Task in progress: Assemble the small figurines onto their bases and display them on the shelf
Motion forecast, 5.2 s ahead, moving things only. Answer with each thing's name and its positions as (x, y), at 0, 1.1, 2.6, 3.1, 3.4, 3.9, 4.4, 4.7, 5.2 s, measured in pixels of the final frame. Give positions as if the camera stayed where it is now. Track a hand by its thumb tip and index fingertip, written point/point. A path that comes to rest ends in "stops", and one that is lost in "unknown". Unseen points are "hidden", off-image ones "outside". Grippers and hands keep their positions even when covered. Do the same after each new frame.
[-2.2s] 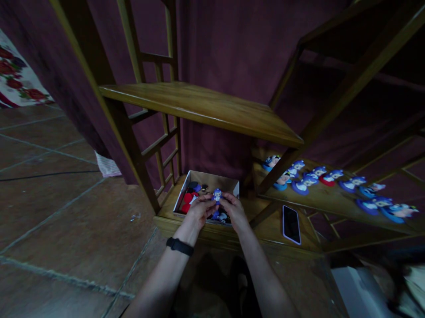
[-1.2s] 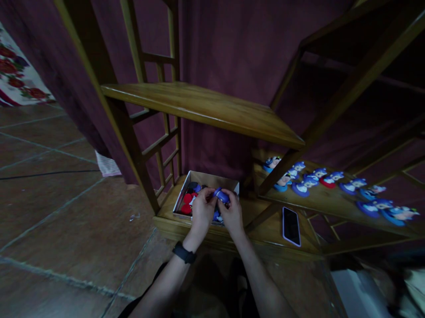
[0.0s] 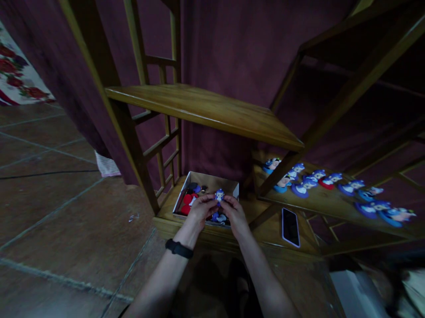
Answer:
left hand: (220, 201)/(216, 198) (221, 206)/(219, 201) (220, 206)/(225, 199) (225, 211)/(231, 203) (227, 211)/(233, 204) (229, 213)/(234, 208) (219, 202)/(218, 196) (221, 203)/(217, 198) (223, 206)/(220, 200)
right hand: (223, 201)/(222, 199) (225, 204)/(224, 203) (228, 205)/(228, 198) (230, 206)/(232, 203) (231, 207)/(233, 204) (230, 206)/(232, 204) (230, 202)/(229, 198) (228, 203)/(229, 198) (226, 204)/(227, 202)

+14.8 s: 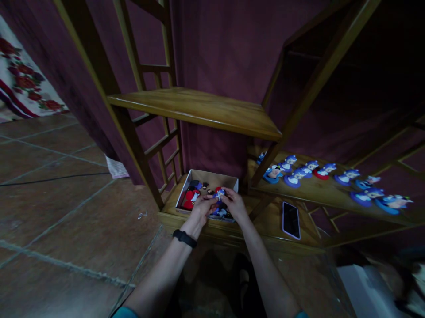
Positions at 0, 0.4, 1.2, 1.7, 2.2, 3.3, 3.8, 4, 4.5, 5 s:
left hand: (219, 199)/(216, 198) (220, 198)/(216, 197) (219, 196)/(217, 194) (218, 197)/(217, 195) (218, 197)/(216, 196) (217, 197)/(214, 195) (219, 199)/(213, 191) (220, 198)/(214, 190) (215, 193)/(211, 190) (215, 192)/(214, 192)

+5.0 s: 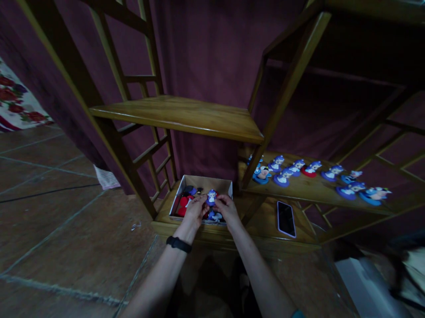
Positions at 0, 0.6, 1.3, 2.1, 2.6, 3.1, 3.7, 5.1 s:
left hand: (208, 197)/(207, 197) (217, 200)/(215, 193) (218, 205)/(214, 196) (218, 202)/(215, 196) (220, 205)/(215, 197) (217, 206)/(216, 197) (217, 203)/(213, 194) (214, 205)/(212, 192)
right hand: (215, 199)/(216, 199) (217, 198)/(216, 196) (220, 197)/(220, 192) (220, 198)/(219, 192) (219, 198)/(220, 190) (219, 198)/(219, 191) (222, 197)/(221, 191) (218, 203)/(217, 193)

